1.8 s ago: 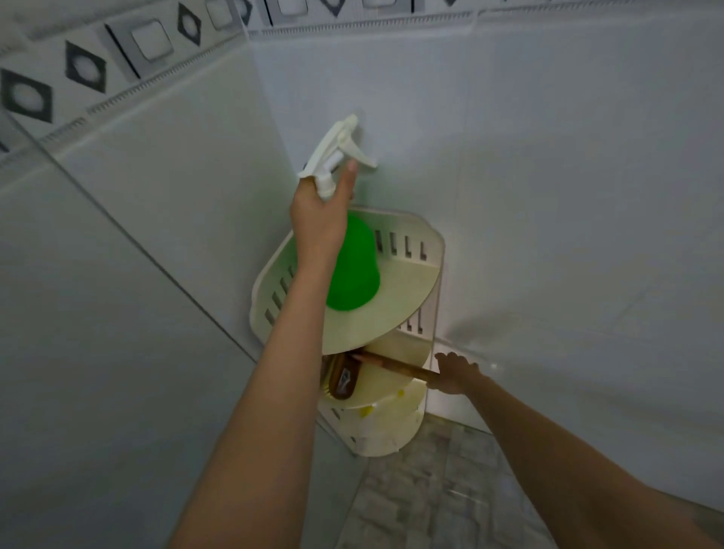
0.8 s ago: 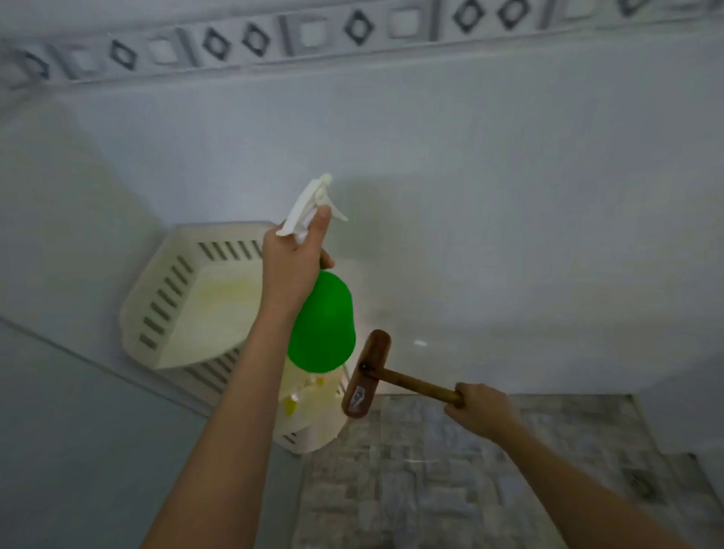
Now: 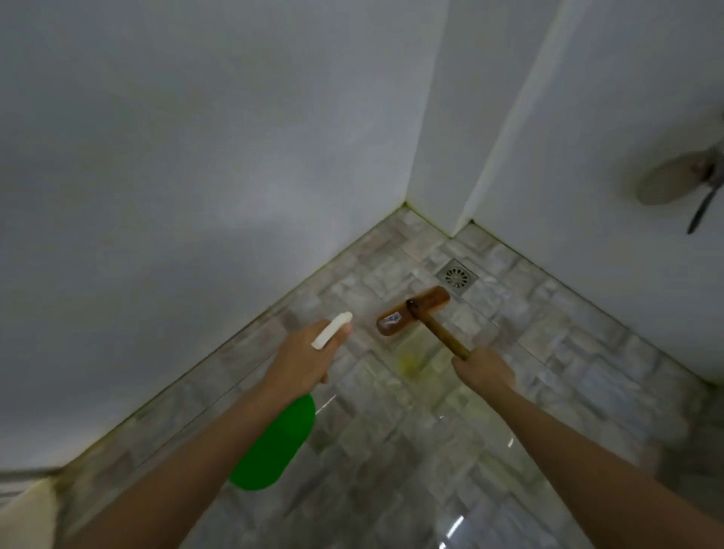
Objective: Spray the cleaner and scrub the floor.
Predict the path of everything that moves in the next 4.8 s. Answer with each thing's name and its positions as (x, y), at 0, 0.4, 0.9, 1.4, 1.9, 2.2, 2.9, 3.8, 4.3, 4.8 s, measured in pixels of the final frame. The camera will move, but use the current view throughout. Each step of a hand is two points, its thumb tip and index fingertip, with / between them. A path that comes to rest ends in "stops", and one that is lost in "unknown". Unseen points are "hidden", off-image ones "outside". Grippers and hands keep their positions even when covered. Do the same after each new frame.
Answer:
green spray bottle: (279, 432) (322, 405) (312, 445) (301, 446) (289, 430) (286, 415) (297, 378) (302, 365) (313, 369) (312, 370)
wooden-handled scrub brush: (424, 317) (455, 308) (460, 335) (437, 376) (415, 346) (395, 334) (389, 287) (403, 274) (445, 274) (459, 287)
left hand: (348, 322)/(349, 332) (397, 343)/(385, 355) (388, 380)/(363, 399) (377, 374)/(356, 391) (353, 352)/(336, 371) (342, 336)/(328, 359) (338, 298)/(331, 316) (331, 283)/(328, 300) (346, 287)/(349, 302) (347, 291)/(348, 306)
right hand: (455, 356)/(466, 370) (470, 342)/(473, 354) (478, 352)/(474, 334) (464, 375)/(457, 383) (439, 356)/(437, 354) (419, 342)/(419, 342) (411, 303)/(404, 290) (427, 270)/(434, 277) (466, 286)/(462, 279) (480, 303)/(464, 274)

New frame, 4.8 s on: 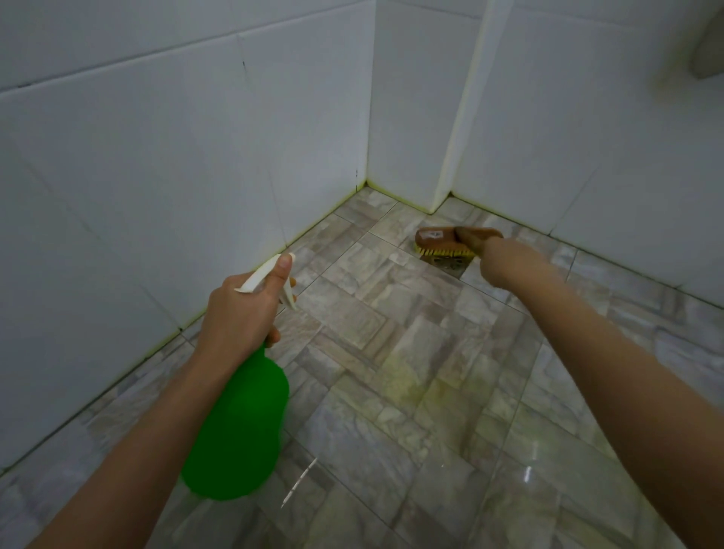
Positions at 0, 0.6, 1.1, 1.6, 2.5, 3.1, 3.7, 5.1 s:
green spray bottle: (241, 413) (208, 465) (182, 534) outside outside outside outside (282, 546)
wooden-handled scrub brush: (467, 239) (469, 347) (414, 355) (341, 390) (183, 430) outside outside (513, 361)
left hand: (286, 250)/(295, 287) (257, 283)/(272, 316) (256, 327)/(254, 364) (184, 362)/(196, 395) outside/(28, 532) outside outside (333, 352)/(353, 376)
right hand: (499, 264)/(466, 232) (515, 350)/(513, 360) (479, 387)/(449, 366) (381, 372)/(366, 363) (248, 426)/(202, 423) outside/(117, 542) outside/(266, 542) (563, 399)/(528, 383)

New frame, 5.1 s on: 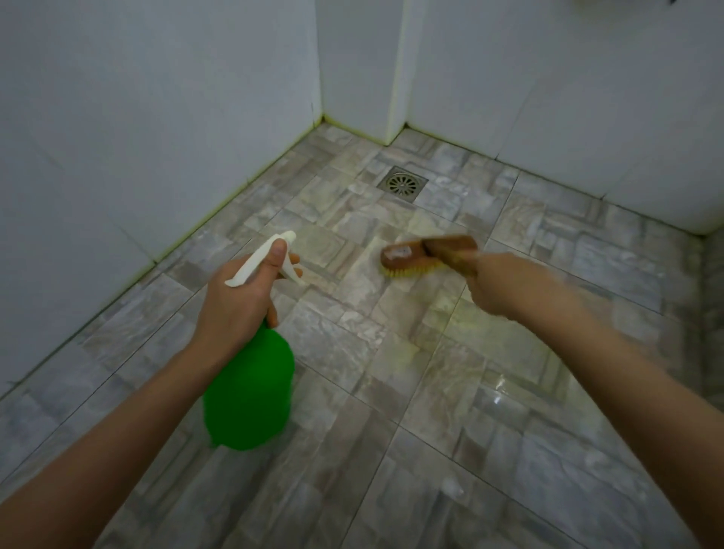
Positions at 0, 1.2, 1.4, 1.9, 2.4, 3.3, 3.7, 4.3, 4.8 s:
green spray bottle: (251, 377) (291, 288) (293, 285) (297, 279) (298, 293) (430, 297) (465, 318) (477, 317) (481, 365)
wooden-handled scrub brush: (440, 251) (424, 165) (436, 147) (425, 154) (484, 164) (625, 259) (666, 253) (690, 275) (701, 343)
left hand: (277, 235)/(300, 261) (305, 167)/(327, 182) (306, 165)/(328, 182) (304, 164)/(327, 184) (323, 170)/(341, 187) (492, 168)/(502, 193) (539, 195)/(541, 224) (550, 197)/(553, 226) (581, 245)/(592, 270)
right hand: (476, 274)/(453, 269) (444, 182)/(441, 172) (452, 176)/(441, 158) (446, 171)/(438, 157) (509, 188)/(499, 178) (662, 266)/(660, 275) (705, 288)/(690, 282) outside outside/(705, 359)

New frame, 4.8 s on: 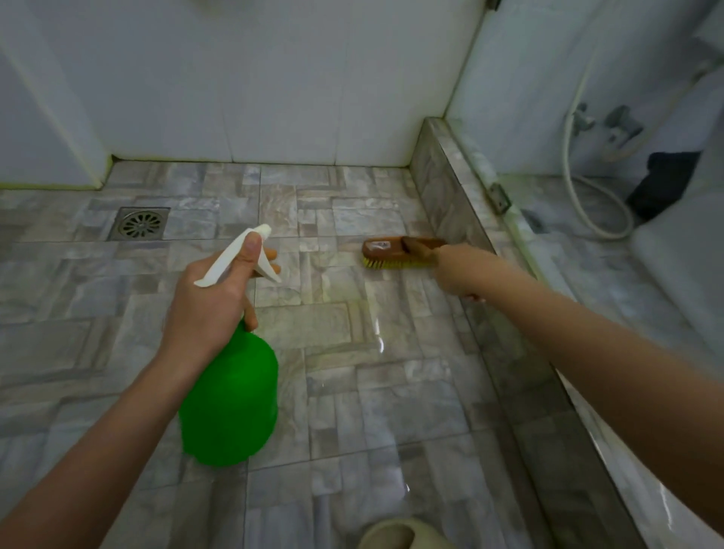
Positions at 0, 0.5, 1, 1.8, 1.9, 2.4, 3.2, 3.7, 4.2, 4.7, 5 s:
green spray bottle: (232, 385) (228, 450) (193, 503) outside outside outside outside outside outside outside outside
wooden-handled scrub brush: (413, 248) (438, 335) (383, 323) (276, 323) (277, 374) (162, 354) (188, 289) (277, 326) (327, 299) (362, 405) (419, 392)
left hand: (257, 227)/(282, 243) (255, 271)/(286, 290) (223, 305)/(254, 321) (41, 367)/(97, 379) (21, 374)/(83, 386) outside outside (37, 375)/(88, 375) (132, 363)/(173, 378) (140, 393)/(183, 399) (248, 373)/(276, 388)
right hand: (448, 270)/(422, 257) (476, 347)/(459, 356) (432, 345)/(393, 332) (326, 337)/(281, 317) (323, 374)/(288, 359) (241, 382)/(190, 350) (238, 299)/(179, 280) (318, 337)/(295, 326) (370, 315)/(335, 299) (410, 418)/(347, 386) (465, 418)/(406, 375)

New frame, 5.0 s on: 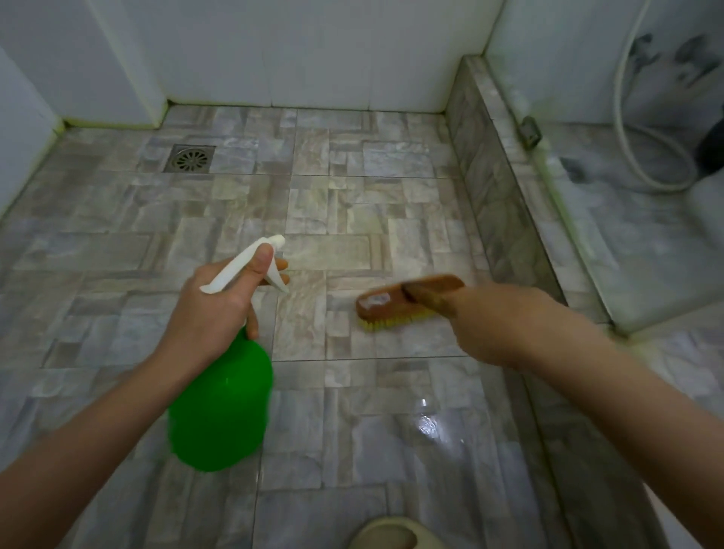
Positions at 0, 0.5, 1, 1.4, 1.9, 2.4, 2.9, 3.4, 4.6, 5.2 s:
green spray bottle: (224, 391) (296, 373) (274, 354) (225, 367) (115, 437) outside outside outside outside outside
wooden-handled scrub brush: (422, 295) (472, 274) (434, 221) (403, 263) (314, 296) (134, 370) (13, 431) outside (44, 172) (109, 124)
left hand: (267, 236)/(292, 261) (350, 237)/(364, 263) (314, 215)/(332, 238) (258, 222)/(284, 239) (131, 259)/(165, 265) outside outside outside outside outside
right hand: (462, 318)/(412, 282) (507, 321)/(470, 268) (469, 250)/(444, 229) (451, 280)/(424, 266) (363, 297)/(312, 301) (207, 359)/(181, 356) (78, 412)/(24, 419) outside (74, 175)/(76, 173) (146, 143)/(145, 139)

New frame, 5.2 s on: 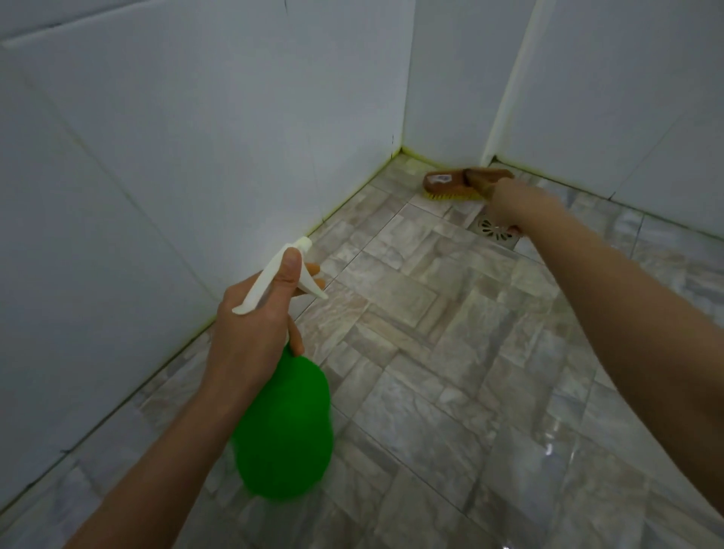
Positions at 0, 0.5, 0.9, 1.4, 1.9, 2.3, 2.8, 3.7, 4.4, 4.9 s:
green spray bottle: (284, 412) (308, 414) (308, 434) (258, 534) outside outside outside (433, 426) (476, 427) (618, 488)
wooden-handled scrub brush: (475, 181) (506, 219) (495, 217) (503, 277) (437, 349) (478, 412) (574, 366) (544, 220) (671, 263) outside
left hand: (289, 245)/(326, 268) (316, 241)/(351, 263) (322, 250)/(355, 274) (276, 301)/(316, 317) (199, 338)/(253, 358) (283, 356)/(327, 368) (439, 334)/(481, 366) (465, 231)/(502, 255) (523, 244)/(551, 271) (677, 264)/outside
right hand: (501, 213)/(494, 205) (533, 240)/(522, 223) (520, 262)/(499, 225) (549, 313)/(503, 272) (486, 386)/(427, 324) (548, 453)/(480, 396) (643, 444)/(595, 384) (562, 242)/(563, 229) (703, 312)/(674, 261) outside

